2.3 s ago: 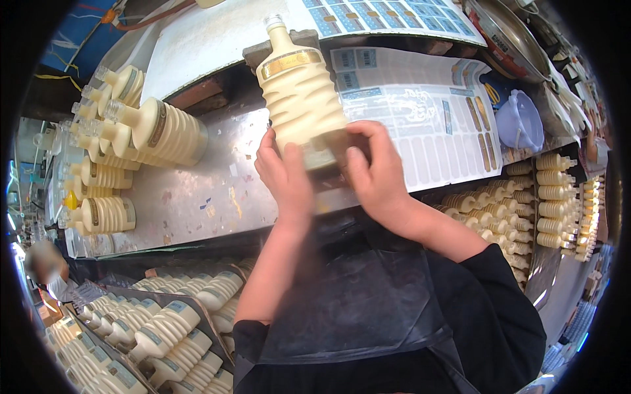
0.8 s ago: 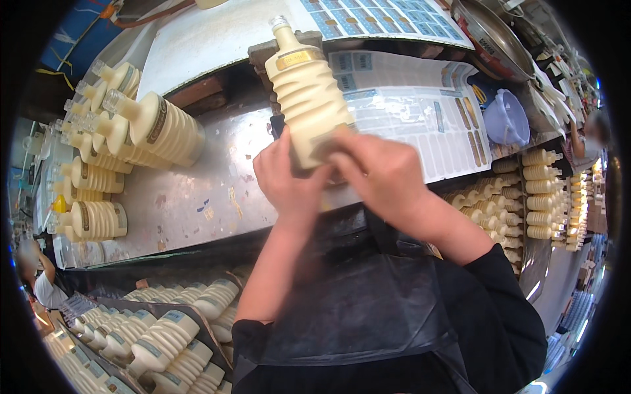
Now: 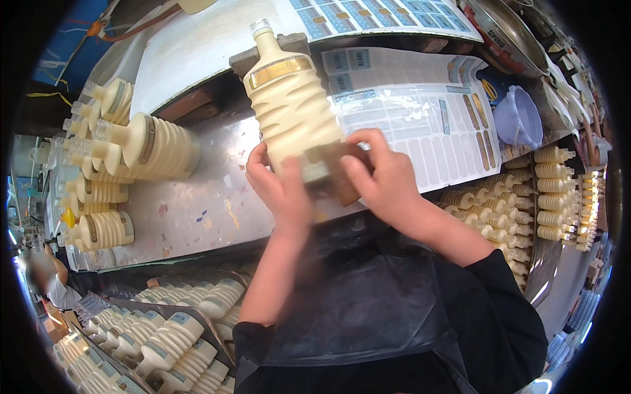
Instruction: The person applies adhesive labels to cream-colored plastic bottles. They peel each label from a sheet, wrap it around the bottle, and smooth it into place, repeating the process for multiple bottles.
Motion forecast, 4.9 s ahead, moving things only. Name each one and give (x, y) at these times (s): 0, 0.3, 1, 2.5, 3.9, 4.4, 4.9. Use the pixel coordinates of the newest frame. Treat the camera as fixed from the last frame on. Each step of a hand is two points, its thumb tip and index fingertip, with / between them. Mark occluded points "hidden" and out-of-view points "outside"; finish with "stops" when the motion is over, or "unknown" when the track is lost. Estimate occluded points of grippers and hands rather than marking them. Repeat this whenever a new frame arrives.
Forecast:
cream ribbed bottle with gold label: (292, 111) (291, 113) (294, 112) (295, 112) (297, 109) (291, 112) (296, 127)
flat brown scraper: (337, 169) (357, 164) (319, 183) (358, 161) (373, 199) (418, 204) (373, 162)
left hand: (285, 158)/(265, 145) (283, 159)/(265, 143) (280, 158)/(268, 144) (280, 161)/(270, 145) (311, 166)/(287, 138) (294, 159)/(253, 127) (269, 59)/(268, 62)
right hand: (347, 159)/(353, 141) (361, 151)/(367, 134) (343, 182)/(339, 177) (361, 146)/(366, 138) (349, 149)/(339, 126) (407, 162)/(396, 162) (342, 110)/(325, 99)

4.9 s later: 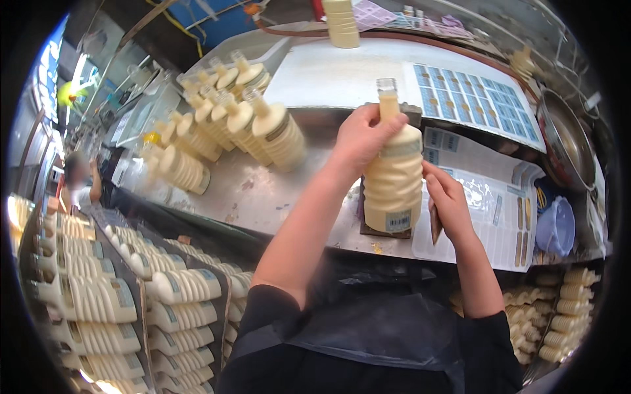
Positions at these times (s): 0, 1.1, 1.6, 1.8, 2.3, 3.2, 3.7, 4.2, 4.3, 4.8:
cream ribbed bottle with gold label: (393, 172) (202, 171) stops
cream ribbed bottle: (341, 20) (341, 20) (345, 20) (339, 22) (374, 124) (386, 166) (369, 170) (367, 167) (366, 167) (385, 162)
flat brown scraper: (435, 221) (390, 59) outside (347, 17) (417, 84) (421, 219) (470, 254) (491, 251) (489, 254) (474, 262)
left hand: (398, 117)/(392, 118) (186, 159)/(175, 162) (169, 186)/(155, 183) (193, 189)/(183, 182) (385, 152)/(360, 106) (395, 177)/(364, 139) (374, 174)/(352, 144) (374, 169)/(358, 142) (374, 170)/(358, 143) (387, 167)/(366, 139)
right hand: (428, 174)/(419, 162) (364, 31)/(371, 24) outside outside (361, 36)/(365, 45) (411, 176)/(415, 158) (472, 220)/(473, 214) (499, 224)/(504, 216) (498, 227)/(503, 218) (485, 229)/(491, 218)

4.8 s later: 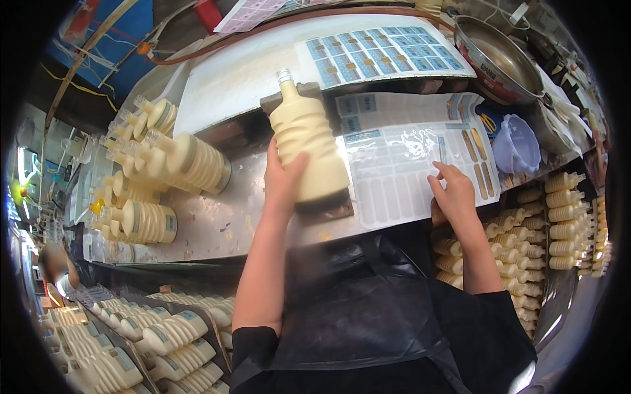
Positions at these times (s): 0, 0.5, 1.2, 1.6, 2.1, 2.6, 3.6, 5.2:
flat brown scraper: (437, 212) (512, 147) (526, 97) (530, 74) (518, 140) (483, 222) hidden (463, 241)
narrow pale blue label: (441, 149) (441, 149) (441, 149) (441, 149) (441, 149) (441, 149) (441, 149) (458, 202)
left hand: (305, 154)/(280, 134) (298, 155)/(278, 133) (299, 170)/(274, 149) (309, 167)/(282, 145) (308, 160)/(281, 141) (286, 160)/(271, 142) (299, 157)/(280, 138) (330, 175)/(315, 157)
right hand: (435, 176)/(438, 163) (510, 110)/(509, 110) (501, 72)/(504, 74) (521, 43)/(520, 55) (489, 116)/(485, 120) (486, 190)/(486, 186) (487, 205)/(484, 195) (452, 209)/(451, 205)

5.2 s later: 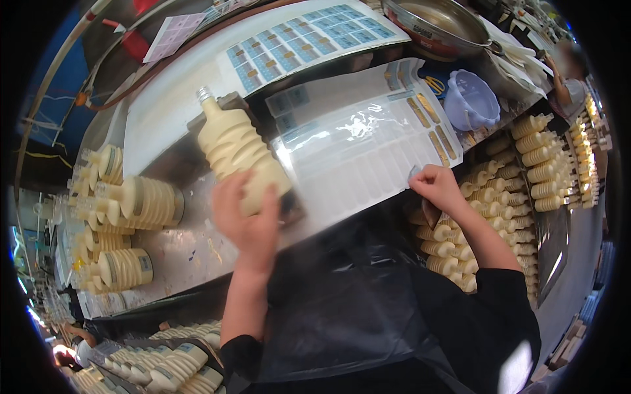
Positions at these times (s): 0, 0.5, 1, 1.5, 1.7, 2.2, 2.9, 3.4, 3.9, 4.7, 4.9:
cream ribbed bottle: (243, 158) (243, 158) (243, 158) (243, 158) (237, 162) (238, 163) (240, 165) (241, 165) (248, 165) (258, 162) (254, 163)
flat brown scraper: (431, 212) (361, 207) (293, 162) (276, 152) (276, 151) (278, 152) (279, 153) (283, 145) (282, 150) (298, 143) (295, 145)
narrow pale blue label: (413, 174) (284, 171) (222, 146) (220, 137) (222, 136) (226, 135) (227, 139) (230, 138) (228, 136) (216, 136) (216, 136)
left hand: (264, 186)/(243, 173) (290, 167)/(283, 159) (208, 156)/(214, 153) (197, 150)/(200, 148) (204, 143)/(203, 141) (204, 142)/(204, 142) (203, 147)/(203, 144) (200, 152)/(204, 144) (209, 146)/(209, 139) (236, 159)/(220, 147) (234, 158)/(211, 148)
right hand: (410, 182)/(409, 177) (312, 165)/(293, 157) (241, 140)/(248, 149) (241, 124)/(249, 128) (241, 122)/(248, 127) (245, 123)/(253, 128) (238, 120)/(247, 122) (246, 111)/(248, 119) (242, 121)/(251, 119) (254, 120)/(258, 116) (255, 117)/(255, 113)

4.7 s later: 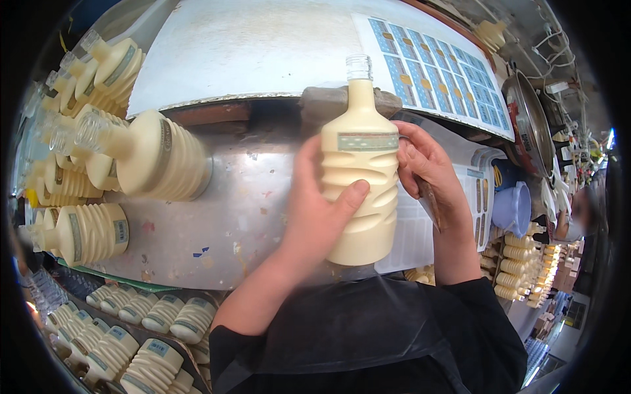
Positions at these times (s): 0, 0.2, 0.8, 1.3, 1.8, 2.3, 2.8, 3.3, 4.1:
flat brown scraper: (431, 202) (427, 202) (411, 224) (402, 206) (408, 203) (411, 233) (399, 203) (396, 202) (408, 220)
narrow pale blue label: (367, 142) (367, 142) (367, 142) (361, 142) (353, 142) (338, 143) stops
left hand: (367, 183)/(325, 137) (359, 177)/(313, 130) (344, 177)/(320, 127) (331, 142)/(315, 113) (329, 141)/(315, 115) (341, 173)/(309, 133) (304, 134)/(300, 121) (307, 134)/(301, 121) (347, 178)/(320, 140)
right hand: (401, 143)/(386, 128) (402, 141)/(387, 124) (399, 158)/(376, 131) (381, 139)/(379, 128) (389, 135)/(379, 122) (403, 169)/(391, 141) (375, 138)/(379, 130) (374, 137)/(379, 129) (401, 154)/(383, 133)

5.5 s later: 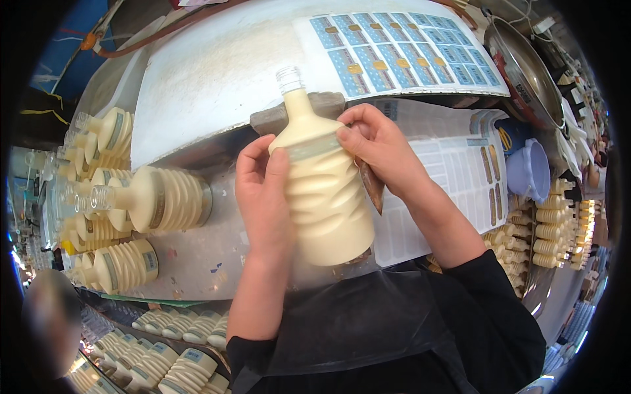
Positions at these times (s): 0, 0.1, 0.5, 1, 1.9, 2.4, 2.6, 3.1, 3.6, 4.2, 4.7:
flat brown scraper: (372, 185) (382, 171) (305, 163) (318, 121) (333, 98) (338, 96) (350, 89) (297, 101) (272, 98) (345, 95) (329, 105)
left hand: (279, 150)/(272, 137) (274, 150)/(272, 135) (264, 151)/(280, 135) (253, 151)/(280, 134) (292, 151)/(285, 136) (279, 152)/(291, 140) (274, 167)/(287, 152) (343, 192)/(301, 158) (353, 193)/(292, 150) (345, 207)/(280, 145) (326, 205)/(268, 162)
right hand: (338, 127)/(338, 124) (361, 110)/(353, 109) (331, 193)/(308, 182) (333, 126)/(332, 96) (338, 101)/(339, 74) (343, 100)/(343, 73) (353, 96)/(354, 66) (308, 101)/(300, 75) (285, 112)/(277, 82) (350, 100)/(350, 76) (348, 119)/(345, 91)

